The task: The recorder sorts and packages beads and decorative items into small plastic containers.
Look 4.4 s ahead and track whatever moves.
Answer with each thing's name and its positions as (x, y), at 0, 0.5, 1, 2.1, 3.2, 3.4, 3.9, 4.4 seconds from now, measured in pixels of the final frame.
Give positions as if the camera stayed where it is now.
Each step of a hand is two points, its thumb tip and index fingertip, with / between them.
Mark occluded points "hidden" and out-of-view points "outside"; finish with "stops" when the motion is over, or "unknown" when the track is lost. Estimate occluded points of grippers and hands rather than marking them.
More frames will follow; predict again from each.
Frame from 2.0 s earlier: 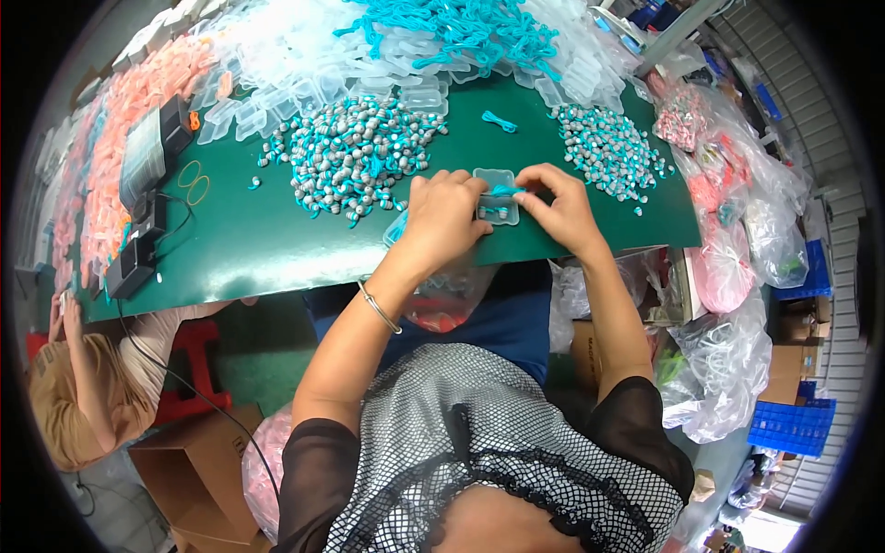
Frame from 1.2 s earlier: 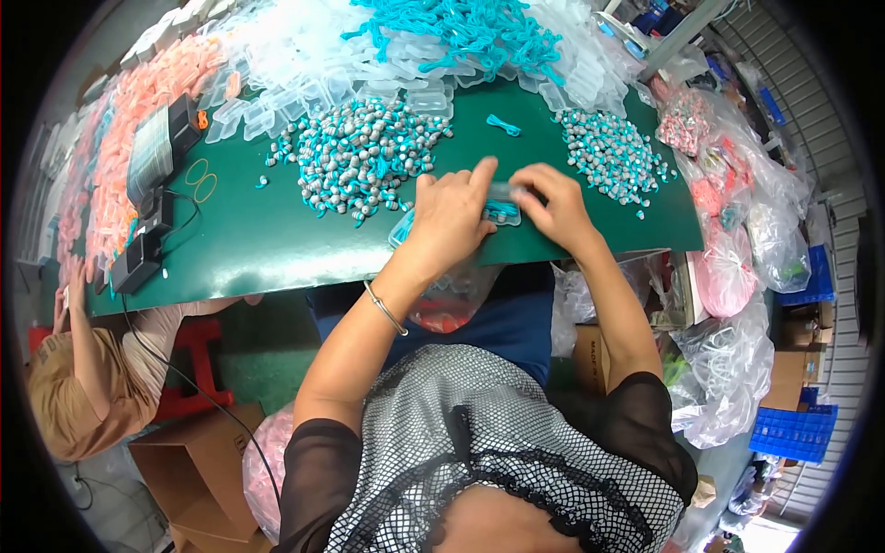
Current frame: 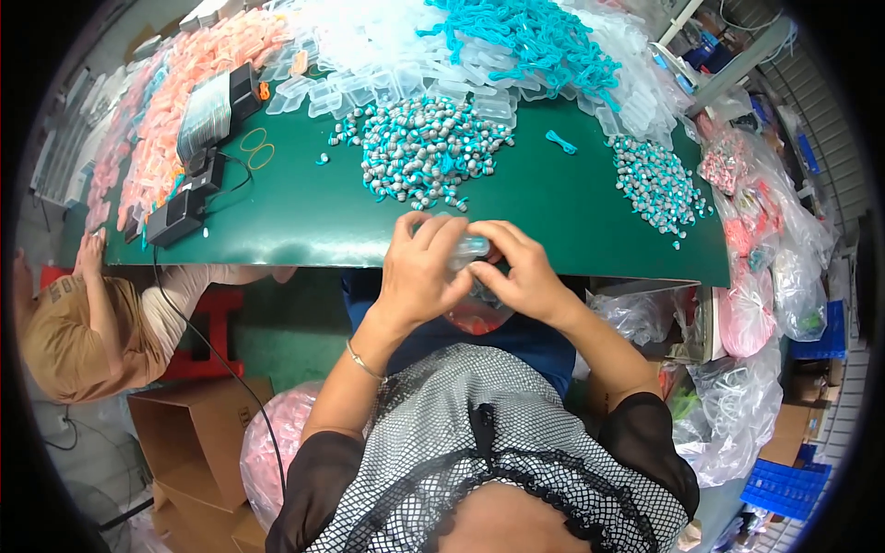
clear plastic case: (472, 249) (485, 308) (476, 306) hidden hidden hidden hidden hidden
clear plastic case: (458, 260) (473, 316) hidden hidden hidden hidden hidden hidden
clear plastic case: hidden hidden hidden (531, 93) (538, 195) stops
bundled teal cord: (477, 245) (489, 306) hidden hidden hidden hidden hidden hidden
gray and teal earplug: hidden hidden hidden hidden hidden (492, 212) (531, 205) (530, 209)
left hand: (468, 265)/(470, 219) (481, 320)/(480, 290) (478, 321)/(474, 312) (432, 213)/(431, 194) (465, 214)/(469, 206) (486, 211)/(489, 203) (526, 207)/(528, 198) (529, 211)/(526, 205)
right hand: (475, 267)/(470, 227) (480, 321)/(481, 288) (475, 309)/(476, 301) (540, 112)/(537, 101) (625, 167)/(625, 161) (618, 167)/(618, 162) (577, 197)/(576, 189) (553, 224)/(546, 215)

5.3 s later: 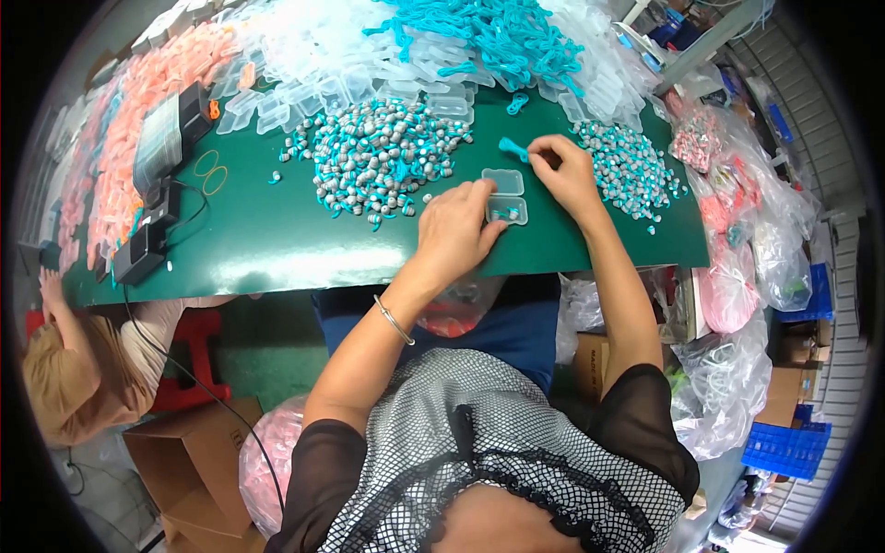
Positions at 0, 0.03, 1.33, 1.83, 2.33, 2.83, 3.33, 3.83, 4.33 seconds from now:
clear plastic case: (505, 196) (508, 196) (510, 209) (463, 233) (397, 249) stops
clear plastic case: hidden hidden (451, 97) (451, 101) (525, 180) (508, 207) stops
bundled teal cord: (516, 149) (519, 157) hidden (466, 229) (401, 241) stops
left hand: (502, 222)/(498, 190) (502, 221)/(499, 184) (503, 221)/(494, 205) (455, 255)/(450, 226) (392, 264)/(389, 237) (440, 196)/(439, 193) (449, 212)/(450, 212) (492, 219)/(491, 210) (497, 240)/(491, 218)
right hand: (535, 158)/(534, 151) (537, 164)/(535, 158) (514, 220)/(510, 200) (466, 115)/(457, 98) (544, 162)/(540, 155) (589, 163)/(588, 157) (589, 154)/(589, 150) (539, 208)/(542, 202) (517, 230)/(512, 227)

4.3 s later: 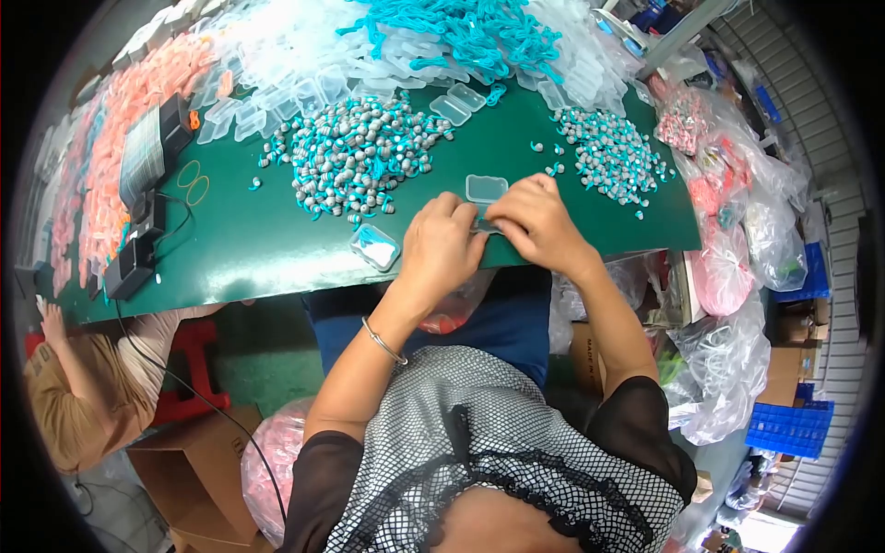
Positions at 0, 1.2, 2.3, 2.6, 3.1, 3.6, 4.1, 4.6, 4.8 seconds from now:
clear plastic case: (487, 202) (485, 203) (486, 203) (486, 204) (491, 204) (491, 217) stops
bundled teal cord: (495, 94) (484, 211) (487, 213) (488, 214) (491, 216) stops
left hand: (481, 233)/(473, 212) (485, 233)/(474, 194) (485, 235)/(475, 198) (486, 236)/(476, 198) (489, 234)/(476, 183) (479, 233)/(475, 191) (477, 237)/(481, 201) stops
right hand: (501, 223)/(495, 219) (504, 218)/(500, 204) (506, 219)/(502, 207) (515, 221)/(506, 212) (510, 195)/(504, 175) (518, 215)/(508, 197) (519, 230)/(508, 205) (515, 250)/(525, 210) (508, 263)/(523, 224)

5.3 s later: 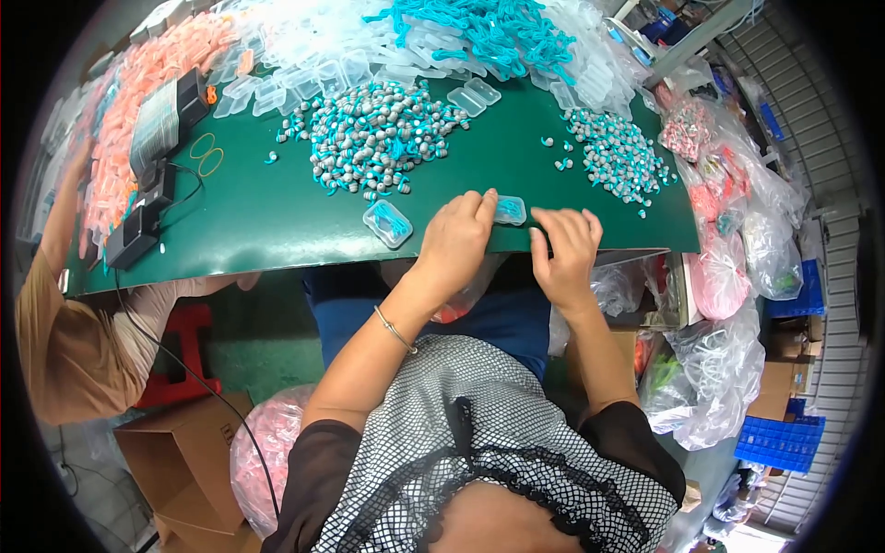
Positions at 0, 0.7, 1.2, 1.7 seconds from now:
clear plastic case: (387, 223) (387, 223) (373, 237) (360, 251)
clear plastic case: (506, 210) (480, 216) (417, 220) (370, 237)
clear plastic case: (473, 97) (473, 97) (489, 120) (482, 176)
bundled teal cord: (506, 209) (481, 215) (428, 223) (372, 233)
left hand: (483, 226)/(491, 192) (474, 231)/(466, 209) (414, 241)/(407, 211) (370, 260)/(352, 231)
right hand: (532, 234)/(536, 207) (489, 221)/(481, 203) (496, 137)/(491, 128) (479, 202)/(478, 188)

